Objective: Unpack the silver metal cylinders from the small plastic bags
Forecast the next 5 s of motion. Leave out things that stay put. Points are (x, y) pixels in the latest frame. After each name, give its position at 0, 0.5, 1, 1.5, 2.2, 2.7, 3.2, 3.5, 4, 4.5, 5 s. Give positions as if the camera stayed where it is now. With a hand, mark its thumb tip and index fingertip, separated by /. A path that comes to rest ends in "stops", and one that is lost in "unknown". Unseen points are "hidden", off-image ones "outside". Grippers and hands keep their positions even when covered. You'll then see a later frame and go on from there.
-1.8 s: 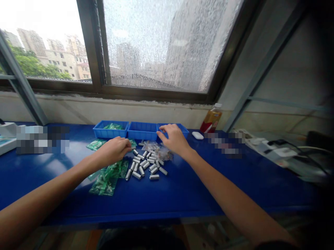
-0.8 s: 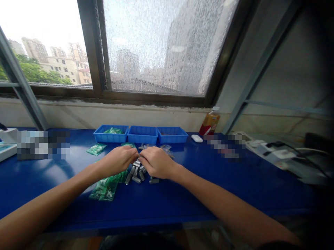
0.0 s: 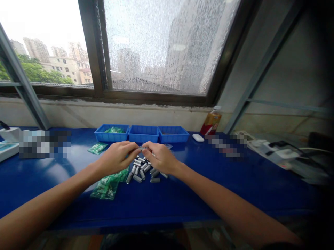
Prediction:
silver metal cylinder: (141, 148) (140, 152) (149, 141) (155, 133) hidden hidden hidden hidden hidden hidden hidden
silver metal cylinder: hidden hidden hidden hidden (139, 149) (141, 150) (141, 148) (140, 147) (139, 149) (157, 134) hidden
left hand: (140, 152)/(138, 153) (138, 149)/(133, 159) (139, 152)/(135, 159) (132, 156)/(138, 156) (136, 148)/(141, 143) (138, 151)/(142, 150) (137, 149)/(142, 146) (139, 151)/(140, 146) (137, 147)/(136, 154) (141, 160)/(141, 159) (139, 161)/(139, 160)
right hand: (142, 151)/(143, 152) (141, 155)/(141, 153) (151, 141)/(150, 140) (156, 135)/(157, 134) (141, 154)/(143, 152) (141, 156)/(144, 156) (142, 156)/(143, 152) (144, 148)/(145, 151) (141, 154)/(141, 150) (157, 133)/(159, 135) (156, 135)/(159, 136)

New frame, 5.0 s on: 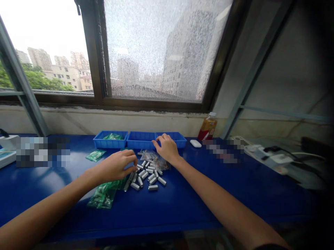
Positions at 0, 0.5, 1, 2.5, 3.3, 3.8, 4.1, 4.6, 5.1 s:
silver metal cylinder: hidden hidden hidden (139, 154) (139, 154) (139, 151) (155, 139) (154, 140) hidden
left hand: (136, 168)/(137, 167) (131, 163)/(133, 165) (126, 165)/(130, 167) (136, 157)/(138, 154) (138, 158)/(138, 154) (137, 158)/(136, 162) (140, 169)/(140, 168) (137, 174)/(138, 168) (131, 167)/(134, 169)
right hand: (154, 141)/(157, 142) (144, 150)/(147, 148) (140, 157)/(143, 157) (141, 153)/(141, 159) (141, 153)/(140, 155) (142, 152)/(142, 151) (155, 140)/(156, 140) (155, 141)/(157, 141) (154, 146)/(154, 140)

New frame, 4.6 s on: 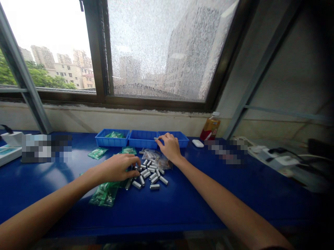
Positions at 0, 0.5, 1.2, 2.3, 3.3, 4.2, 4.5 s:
silver metal cylinder: (133, 175) (133, 175) (131, 167) (140, 152) (141, 152) hidden hidden
silver metal cylinder: hidden hidden hidden hidden hidden (134, 162) (138, 154)
left hand: (139, 172)/(140, 167) (133, 166)/(136, 167) (129, 168)/(134, 167) (138, 153)/(140, 153) (139, 152)/(139, 153) (133, 161)/(133, 163) (135, 153)/(134, 158)
right hand: (157, 140)/(159, 140) (156, 145)/(156, 139) (159, 146)/(158, 141) (142, 155)/(143, 156) (142, 156)/(141, 152) (159, 141)/(160, 140) (140, 161)/(140, 154)

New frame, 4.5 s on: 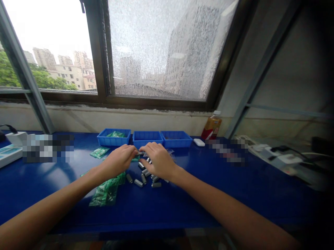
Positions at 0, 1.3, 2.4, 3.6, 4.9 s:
silver metal cylinder: (129, 178) (129, 178) (129, 178) (129, 178) (137, 154)
left hand: (136, 152)/(135, 157) (140, 152)/(139, 155) (138, 153)/(138, 156) (141, 155)/(142, 152) (136, 153)/(140, 149)
right hand: (142, 160)/(141, 153) (143, 155)/(143, 151) (148, 156)/(147, 149) (146, 151)/(147, 158) (146, 155)/(146, 147)

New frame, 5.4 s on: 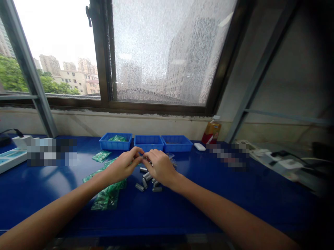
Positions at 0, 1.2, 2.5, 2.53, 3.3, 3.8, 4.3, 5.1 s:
silver metal cylinder: (143, 157) (145, 156) (162, 143) (162, 143) hidden hidden hidden hidden
silver metal cylinder: (140, 187) (140, 187) (140, 187) (140, 187) (142, 157) (145, 157) (162, 143) hidden
silver metal cylinder: (145, 183) (145, 183) (145, 183) (145, 183) (145, 183) (145, 183) (146, 182) (143, 159)
left hand: (141, 156)/(144, 154) (142, 156)/(142, 159) (140, 194)/(142, 185) (139, 195)/(141, 187) (141, 157)/(141, 158) (142, 157)/(140, 161) (142, 180)/(148, 176) (139, 160)/(138, 162)
right hand: (143, 160)/(145, 160) (144, 161)/(145, 155) (162, 143)/(164, 144) (162, 143)/(164, 144) (144, 162)/(144, 162) (144, 162)/(144, 157) (162, 143)/(163, 145) (147, 160)/(144, 157)

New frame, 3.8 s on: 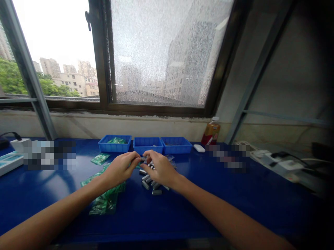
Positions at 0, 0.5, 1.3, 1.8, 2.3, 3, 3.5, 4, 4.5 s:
silver metal cylinder: (144, 159) (161, 145) hidden hidden hidden hidden hidden hidden hidden
silver metal cylinder: (146, 185) (145, 185) (141, 162) (145, 160) (143, 158) stops
left hand: (141, 159)/(139, 163) (141, 183)/(148, 179) (138, 163)/(137, 164) (143, 160)/(143, 158) (142, 159)/(142, 157) (142, 159)/(143, 155) (141, 161)/(143, 156) (140, 158)/(143, 158) (142, 161)/(141, 169)
right hand: (143, 164)/(143, 159) (161, 145)/(162, 147) (146, 163)/(143, 159) (144, 161)/(142, 163) (143, 160)/(142, 166) (143, 160)/(143, 168) (145, 156)/(143, 168) (146, 158)/(144, 165) (147, 157)/(147, 157)

